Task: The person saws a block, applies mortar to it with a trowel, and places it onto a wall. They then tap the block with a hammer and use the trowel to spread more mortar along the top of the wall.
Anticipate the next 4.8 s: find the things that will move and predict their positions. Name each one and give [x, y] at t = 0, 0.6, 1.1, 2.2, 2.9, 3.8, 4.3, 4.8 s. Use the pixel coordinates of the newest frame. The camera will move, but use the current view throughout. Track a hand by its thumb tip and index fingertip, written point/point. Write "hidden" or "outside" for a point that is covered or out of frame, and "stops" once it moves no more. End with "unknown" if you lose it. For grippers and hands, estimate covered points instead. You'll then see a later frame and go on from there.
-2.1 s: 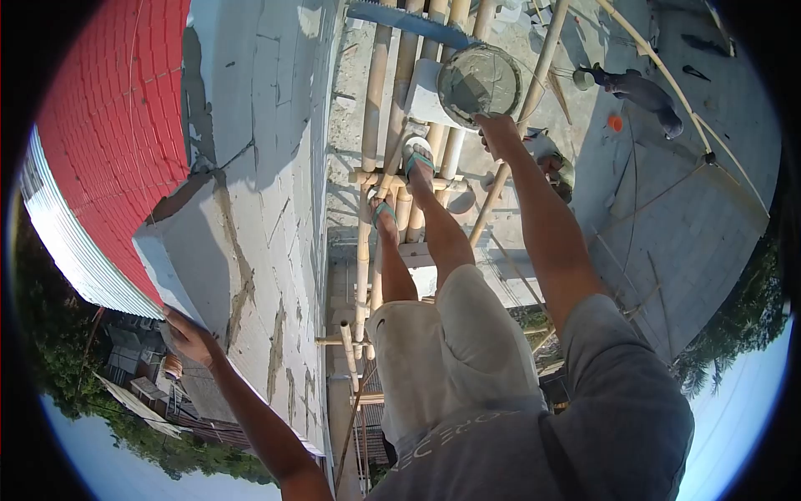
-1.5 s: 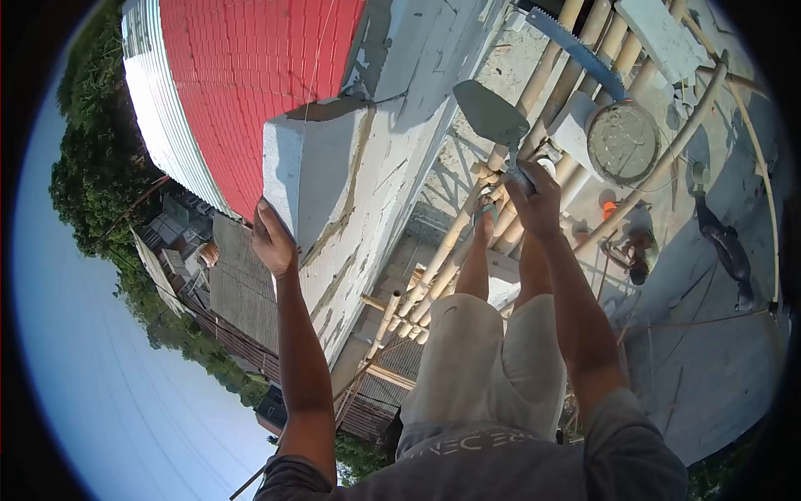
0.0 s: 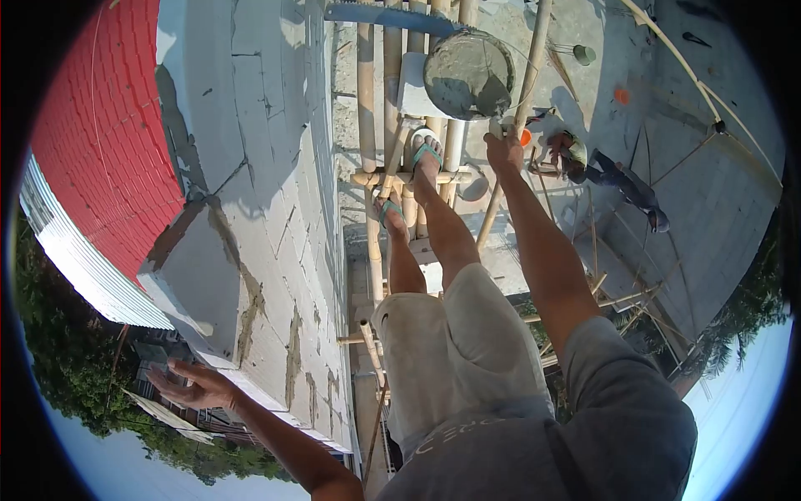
mortar trowel with wooden handle: [496, 101] [499, 102] [516, 101] [591, 65] [501, 38] [459, 94] [456, 89] [445, 108]
cut white concrete block: [418, 86] [418, 86] [418, 86] [424, 81] [340, 134] [352, 177] [354, 185] [347, 177]
left hand: [168, 360]/[150, 363] [452, 147]/[436, 127] [426, 136]/[406, 132] [435, 98]/[414, 101] [349, 168]/[311, 159] [317, 210]/[306, 205] [314, 240]/[319, 216] [314, 236]/[320, 208]
right hand: [488, 131]/[501, 126] [494, 135]/[508, 130] [498, 141]/[510, 130] [541, 110]/[547, 109] [476, 87]/[479, 88] [463, 114]/[466, 134] [450, 107]/[464, 110] [452, 129]/[447, 139]

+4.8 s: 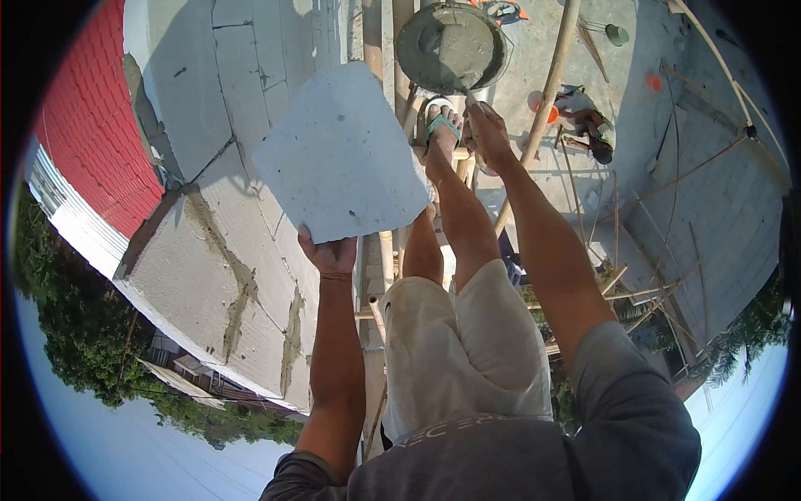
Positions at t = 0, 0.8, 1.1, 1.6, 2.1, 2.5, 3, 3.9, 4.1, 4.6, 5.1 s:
mortar trowel with wooden handle: [462, 75] [475, 87] [472, 102] [497, 139] [444, 62] [456, 75] [455, 80] hidden hidden hidden [448, 76]
cut white concrete block: [340, 155] [342, 97] [360, 69] [315, 71] [327, 156] [290, 207] [242, 201] [329, 284] [306, 332] [72, 377] [53, 275]
left hand: [302, 224]/[312, 190] [299, 180]/[311, 132] [312, 157]/[327, 108] [280, 160]/[299, 112] [287, 199]/[301, 161] [270, 182]/[304, 154] [277, 170]/[306, 141] [295, 163]/[329, 144] [314, 181]/[347, 159] [217, 224]/[241, 182] [92, 341]/[85, 319]
right hand: [469, 100]/[464, 112] [495, 216]/[508, 170] [475, 230]/[502, 184] [492, 209]/[508, 180] [467, 102]/[472, 75] [461, 134]/[481, 120] [463, 150]/[478, 136] [375, 217]/[190, 131] [379, 272]/[255, 156] unknown

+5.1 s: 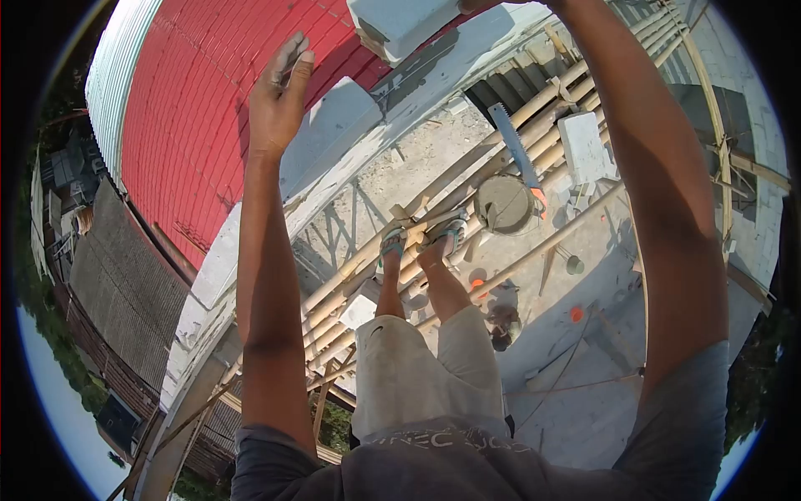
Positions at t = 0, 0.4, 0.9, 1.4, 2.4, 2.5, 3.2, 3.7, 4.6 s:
cut white concrete block: [403, 20] [404, 50] [398, 75] [407, 78] [437, 90] [450, 103] [436, 60] stops
hammer with wooden handle: hidden hidden hidden hidden [411, 233] [406, 237] [454, 211] [413, 123] [408, 130]
left hand: [305, 51]/[295, 35] [351, 34]/[354, 32] [373, 57]/[367, 56] [371, 64]/[363, 64] [440, 109]/[424, 96] [459, 170]/[448, 143] [448, 41]/[412, 16] [445, 42]/[417, 23] [446, 40]/[424, 21]
right hand: [473, 11]/outside [445, 51]/[431, 20] [435, 68]/[428, 42] [418, 69]/[415, 49] [429, 218]/[430, 222] [426, 213]/[431, 223] [458, 217]/[454, 224] [421, 116]/[413, 124] [416, 119]/[409, 126]

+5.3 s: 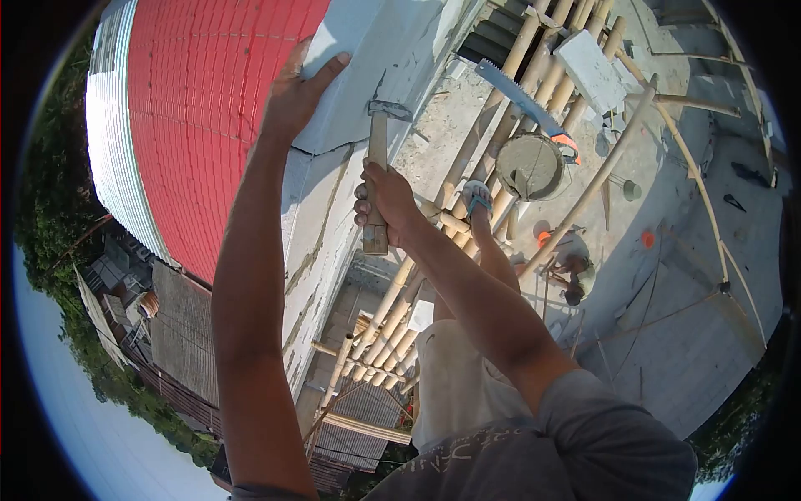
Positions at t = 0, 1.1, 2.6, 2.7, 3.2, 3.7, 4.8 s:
cut white concrete block: [347, 78] [336, 66] [349, 44] [349, 44] [348, 46] [351, 53] [350, 70]
hammer with wooden handle: [378, 163] [421, 35] [419, 8] outside [414, 18] outside [456, 24]
left hand: [345, 54]/[320, 39] [317, 73]/[313, 56] [327, 48]/[320, 54] [326, 48]/[321, 54] [328, 49]/[320, 59] [324, 48]/[315, 55] [312, 47]/[308, 56]
right hand: [366, 161]/[369, 172] [433, 83]/[448, 58] [451, 46]/[469, 35] [448, 35]/[465, 23] [449, 48]/[462, 32] outside [454, 21]/[446, 19]

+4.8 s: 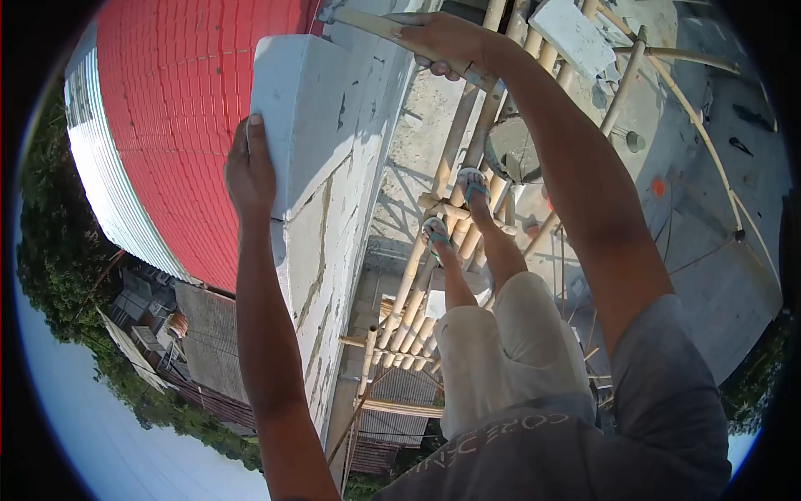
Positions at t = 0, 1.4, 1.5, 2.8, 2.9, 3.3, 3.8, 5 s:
cut white concrete block: [300, 119] [290, 148] [289, 142] [277, 146] [276, 148] [280, 145] [292, 163] [296, 153]
hammer with wooden handle: [400, 35] [399, 141] [398, 135] [382, 225] [380, 223] [340, 224] [329, 236] [333, 216]
left hand: [252, 114]/[256, 113] [257, 140]/[259, 125] [264, 172]/[259, 148] [266, 178]/[255, 144] [267, 179]/[253, 142] [272, 181]/[267, 148] [263, 178]/[254, 145] [265, 178]/[248, 149]
right hand: [395, 36]/[390, 29] [398, 182]/[405, 166] [409, 186]/[413, 158] [372, 207]/[371, 220] [372, 208]/[370, 222] [331, 209]/[326, 220] [321, 225]/[319, 236] [321, 210]/[323, 214]

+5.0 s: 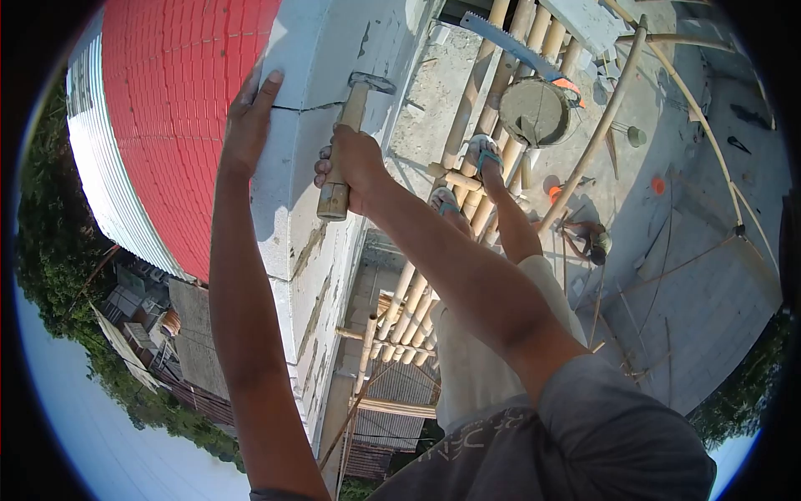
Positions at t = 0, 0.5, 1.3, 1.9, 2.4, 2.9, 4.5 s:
cut white concrete block: [319, 53] [321, 49] [330, 19] outside outside [332, 8] [339, 31]
hammer with wooden handle: [349, 132] [347, 130] [430, 29] outside outside outside [551, 231]
left hand: [283, 65]/[266, 53] [281, 67]/[268, 56] [290, 5]/[286, 6] [304, 9]/[292, 13] [303, 8]/[291, 9] [304, 6]/[292, 14] [300, 76]/[244, 62]
right hand: [337, 123]/[338, 130] [332, 123]/[332, 133] [405, 52]/[409, 64] outside outside outside [532, 245]/[534, 248]

